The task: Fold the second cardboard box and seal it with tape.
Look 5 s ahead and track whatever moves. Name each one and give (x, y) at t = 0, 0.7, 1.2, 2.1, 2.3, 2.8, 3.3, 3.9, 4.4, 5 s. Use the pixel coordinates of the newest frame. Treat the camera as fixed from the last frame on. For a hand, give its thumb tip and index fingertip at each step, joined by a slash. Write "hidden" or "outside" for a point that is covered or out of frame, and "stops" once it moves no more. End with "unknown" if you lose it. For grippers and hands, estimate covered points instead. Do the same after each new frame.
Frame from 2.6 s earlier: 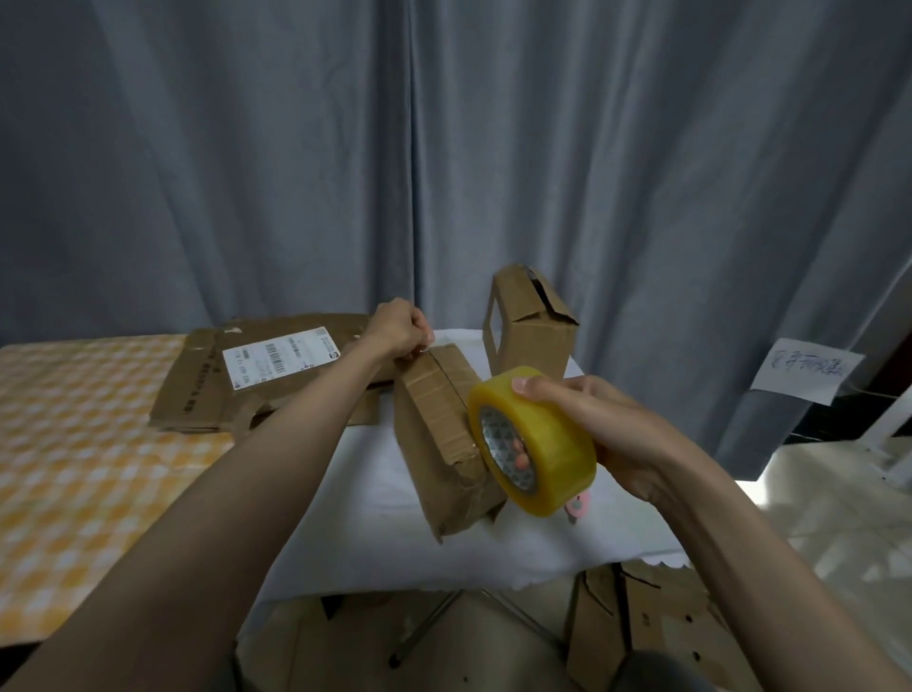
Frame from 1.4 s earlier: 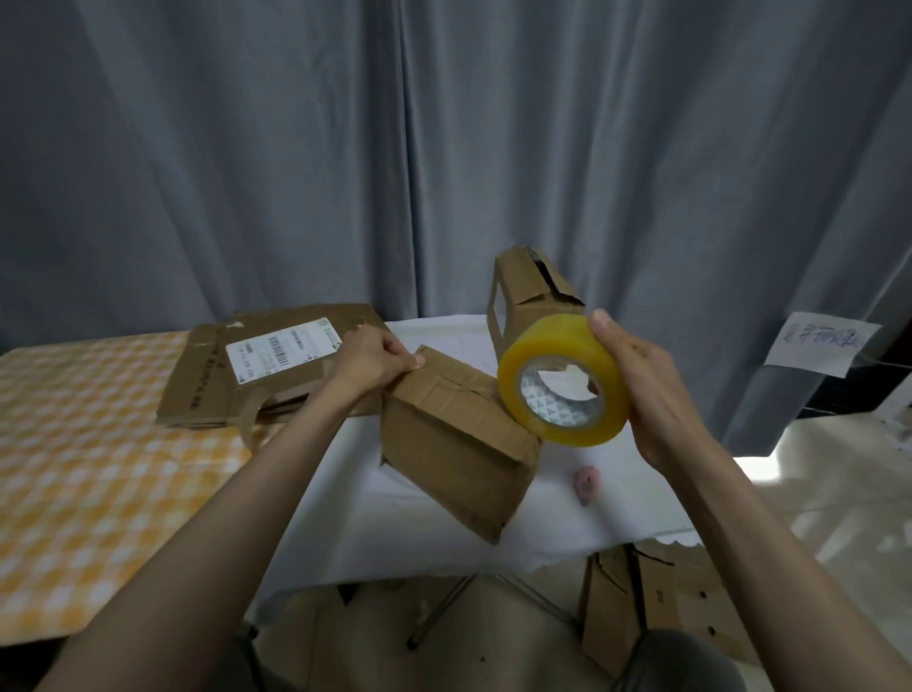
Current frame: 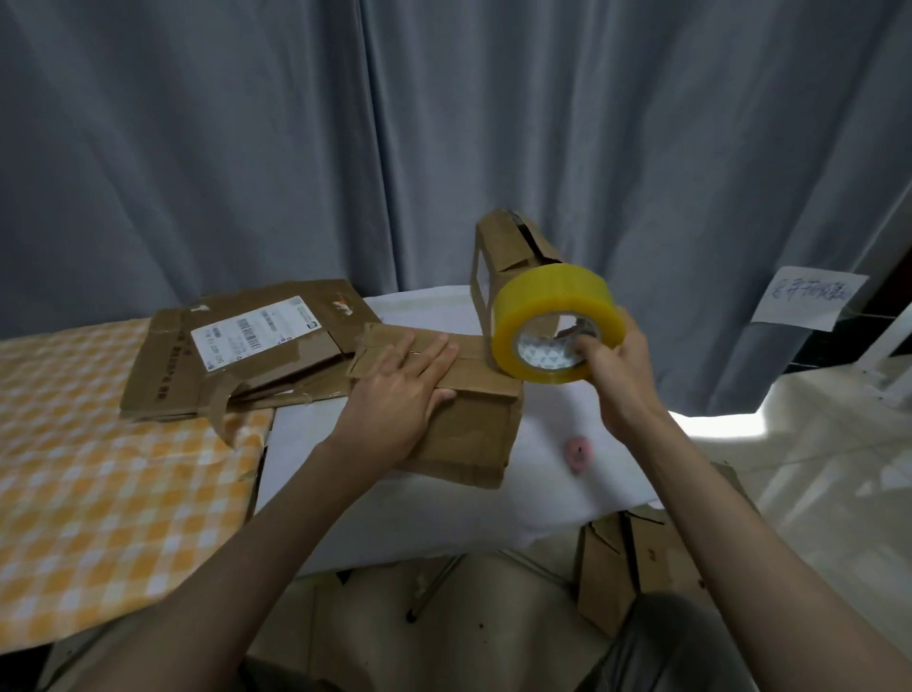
brown cardboard box with closed flaps: (442, 405) (409, 403) (404, 404) (406, 428) (400, 447) (400, 457) (393, 457) (398, 456) (403, 451) (410, 450)
yellow roll of packing tape: (556, 324) (544, 360) (521, 375) (521, 375) (521, 375) (521, 375) (507, 376) (513, 370) (505, 378) (521, 379)
small pink box cutter: (577, 454) (577, 454) (577, 454) (533, 346) (521, 355) (513, 354) (498, 356) (556, 403) (554, 412) (551, 424)
left hand: (457, 386)/(452, 342) (429, 387)/(417, 339) (429, 382)/(416, 334) (476, 337)/(453, 344) (486, 314)/(455, 336) (491, 328)/(469, 346) (482, 352)/(474, 362) (489, 350)/(475, 363) (494, 328)/(478, 340) (513, 348)/(482, 366)
right hand: (571, 344)/(573, 318) (543, 384)/(541, 360) (550, 417)/(550, 400) (522, 338)/(529, 343) (509, 348)/(518, 352) (499, 349)/(497, 345) (484, 351)/(492, 348) (543, 419)/(545, 408) (499, 372)/(492, 346) (523, 384)/(531, 356)

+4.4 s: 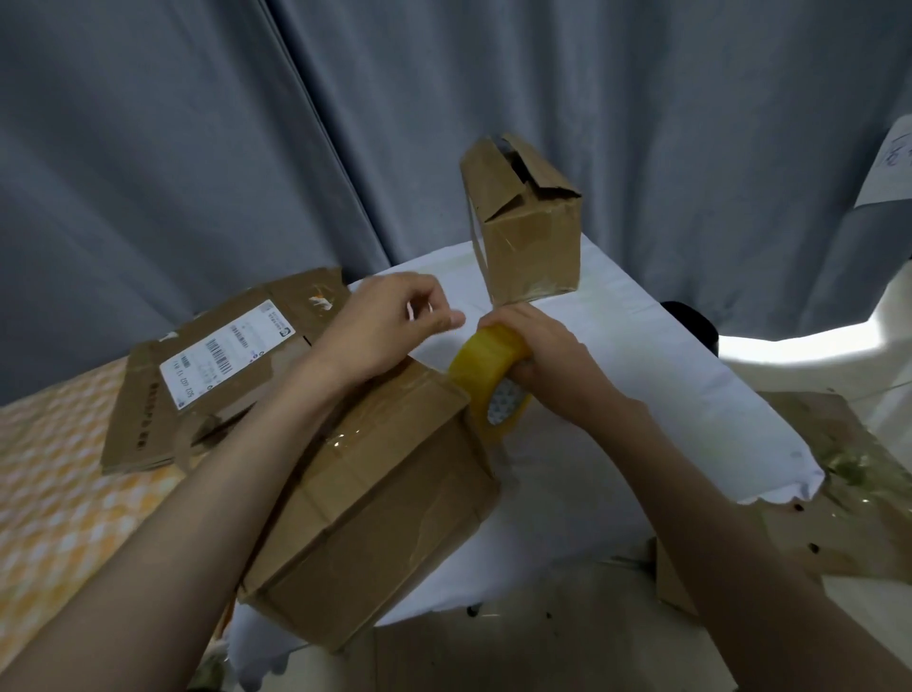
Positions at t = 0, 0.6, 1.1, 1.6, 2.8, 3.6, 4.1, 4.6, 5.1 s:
brown cardboard box with closed flaps: (370, 499) (358, 517) (352, 420) (356, 413) (361, 411) (338, 430) stops
yellow roll of packing tape: (492, 380) (514, 377) (522, 382) (535, 356) (488, 351) (495, 349) (515, 393) (516, 600) (395, 601)
left hand: (469, 311)/(452, 329) (475, 351)/(457, 368) (438, 394)/(454, 321) (503, 318)/(481, 274) (329, 328)/(282, 297) (477, 286)/(476, 274) (482, 301)/(485, 292) (432, 256)/(435, 257) (423, 272)/(438, 278)
right hand: (498, 358)/(484, 326) (533, 368)/(536, 330) (528, 381)/(550, 335) (513, 370)/(541, 351) (501, 359)/(516, 342) (508, 374)/(525, 335) (515, 368)/(547, 356) (519, 425)/(526, 459) (427, 431)/(445, 468)

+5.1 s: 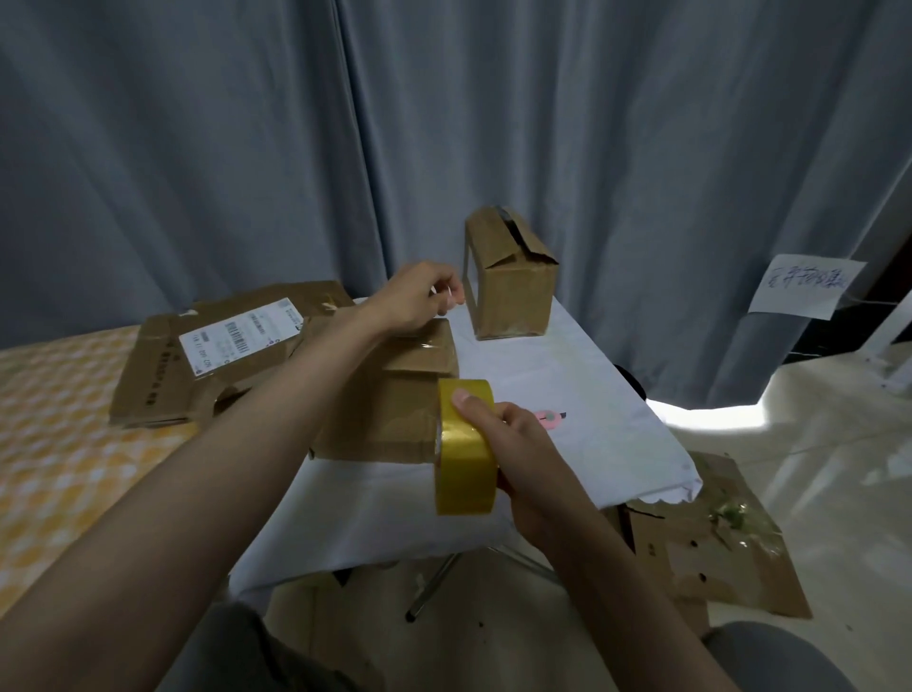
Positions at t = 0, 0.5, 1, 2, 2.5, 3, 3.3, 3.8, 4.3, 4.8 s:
brown cardboard box with closed flaps: (382, 391) (382, 391) (377, 386) (339, 425) (376, 428) (382, 432) (383, 429) (377, 407) stops
yellow roll of packing tape: (465, 445) (458, 444) (470, 423) (438, 446) (473, 442) (480, 465) (479, 477) (468, 450) (470, 440) (472, 456)
small pink box cutter: (546, 419) (546, 419) (546, 419) (546, 419) (546, 419) (546, 419) (546, 419) (546, 419) (531, 418) (512, 370)
left hand: (448, 293)/(457, 300) (452, 309)/(462, 312) (455, 325)/(457, 312) (390, 393)/(399, 332) (431, 386)/(436, 329) (439, 409)/(446, 344) (447, 390)/(443, 338) (444, 368)/(431, 321) (443, 363)/(432, 322) (463, 412)/(437, 339)
right hand: (459, 388)/(465, 416) (453, 387)/(457, 409) (461, 373)/(470, 386) (424, 409)/(432, 416) (462, 396)/(475, 403) (471, 426)/(478, 429) (466, 436)/(476, 444) (457, 410)/(469, 419) (533, 416)/(534, 419) (509, 369)/(504, 354)

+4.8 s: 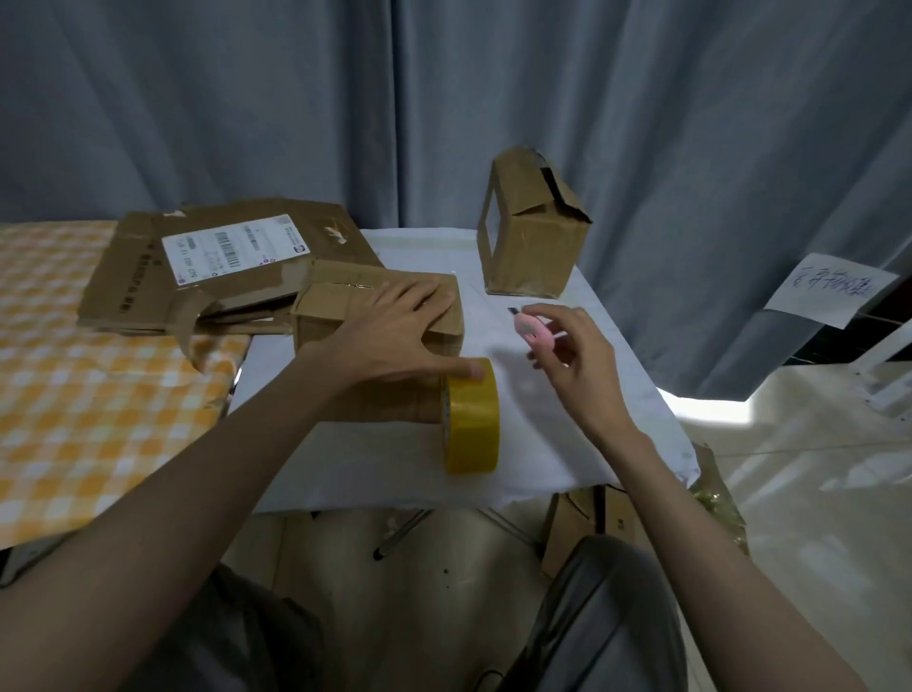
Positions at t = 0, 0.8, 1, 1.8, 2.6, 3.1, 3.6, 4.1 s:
yellow roll of packing tape: (469, 414) (471, 417) (471, 416) (471, 415) (476, 435) (475, 442) stops
small pink box cutter: (533, 330) (476, 330) (481, 331) (529, 378) (528, 355) stops
left hand: (475, 367)/(452, 284) (471, 370)/(453, 287) (476, 372)/(452, 289) (478, 371)/(454, 285) (503, 416)/(471, 317) (457, 367)/(453, 375) (462, 369)/(451, 378) (471, 382)/(466, 376)
right hand: (530, 328)/(527, 311) (466, 330)/(458, 323) (468, 331)/(462, 325) (532, 378)/(525, 377) (488, 369)/(470, 372) (485, 385)/(475, 375) (491, 394)/(481, 372) (476, 416)/(482, 370)

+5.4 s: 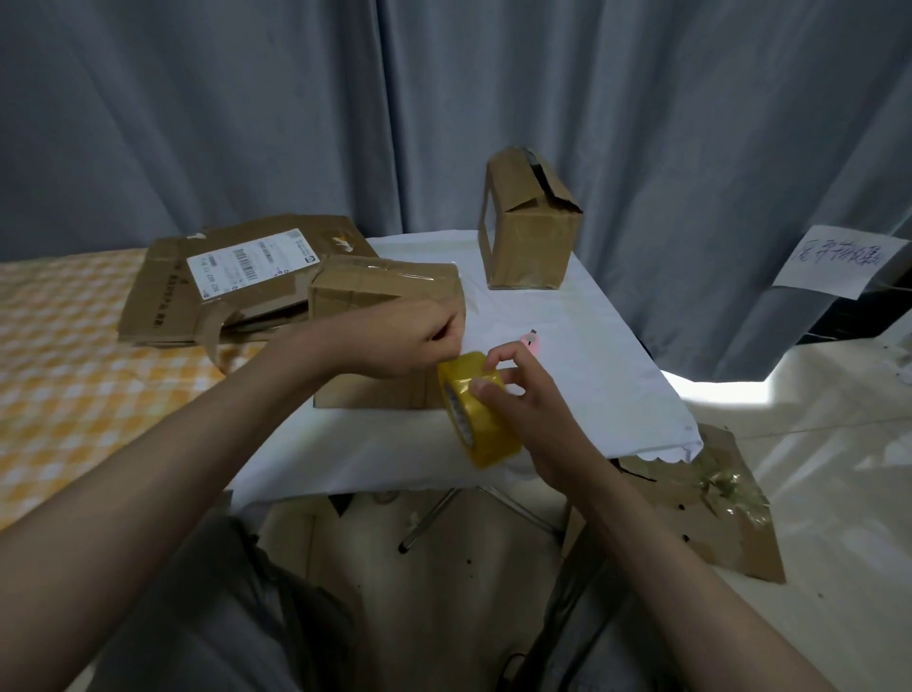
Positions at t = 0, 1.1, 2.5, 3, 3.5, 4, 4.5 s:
brown cardboard box with closed flaps: (386, 332) (384, 338) (380, 346) (396, 357) (437, 369) (431, 366) (424, 350)
yellow roll of packing tape: (479, 408) (546, 381) stops
left hand: (461, 338)/(448, 349) (464, 308)/(457, 300) (461, 287)/(459, 269) (435, 248)/(439, 250) (408, 271)/(407, 279) (458, 375)/(453, 299) (471, 350)/(463, 304)
right hand: (474, 376)/(485, 369) (497, 326)/(499, 321) (449, 304)/(460, 304) (465, 278)/(463, 268) (440, 285)/(442, 278) (500, 314)/(497, 325) (553, 412)/(549, 380)

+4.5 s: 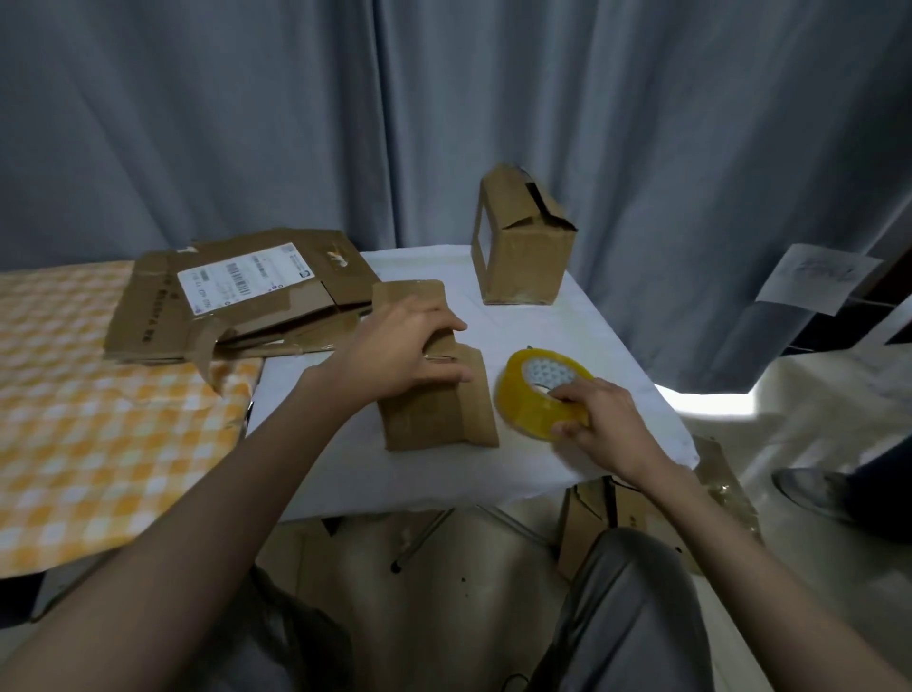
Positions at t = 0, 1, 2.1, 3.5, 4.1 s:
yellow roll of packing tape: (544, 392) (547, 373) (547, 358) (539, 390) (534, 388)
left hand: (476, 369)/(466, 322) (492, 323)/(500, 300) (358, 341)/(327, 342) (498, 368)/(494, 325) (493, 371)/(490, 334)
right hand: (555, 429)/(550, 397) (547, 389)/(546, 369) (489, 325)/(524, 329) (507, 354)/(524, 371) (545, 348)/(530, 345)

